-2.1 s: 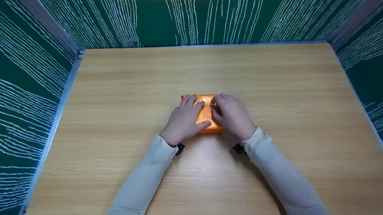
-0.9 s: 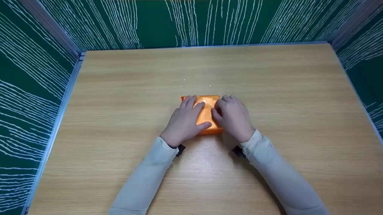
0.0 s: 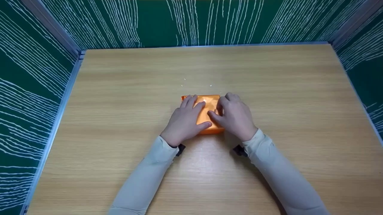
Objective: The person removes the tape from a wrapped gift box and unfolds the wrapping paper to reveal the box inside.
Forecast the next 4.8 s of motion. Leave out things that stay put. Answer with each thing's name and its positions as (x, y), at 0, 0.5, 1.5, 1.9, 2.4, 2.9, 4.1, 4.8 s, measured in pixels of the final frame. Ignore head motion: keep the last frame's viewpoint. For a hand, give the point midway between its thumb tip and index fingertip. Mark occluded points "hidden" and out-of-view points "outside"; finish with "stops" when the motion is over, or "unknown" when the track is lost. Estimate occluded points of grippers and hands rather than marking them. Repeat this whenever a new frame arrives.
right hand: (223, 111) (224, 111) (223, 110) (226, 108) (226, 105) (227, 105) (233, 104) (238, 100)

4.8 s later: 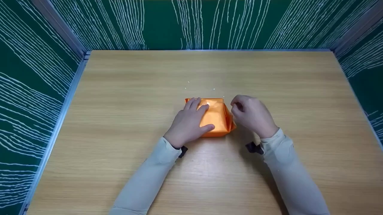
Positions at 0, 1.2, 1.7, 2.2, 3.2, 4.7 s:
left hand: (219, 115) (210, 108) (203, 107) (199, 107) (202, 108) (202, 108)
right hand: (241, 105) (224, 121) (221, 125) stops

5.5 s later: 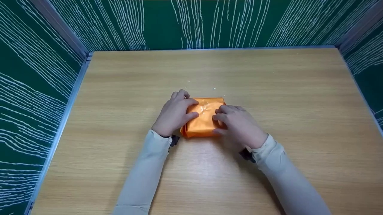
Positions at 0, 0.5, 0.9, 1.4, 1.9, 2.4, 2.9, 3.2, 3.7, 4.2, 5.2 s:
left hand: (206, 107) (198, 108) (197, 112) (198, 111) (201, 108) (201, 106) (198, 108) (196, 109) (190, 108) (194, 111) (193, 110)

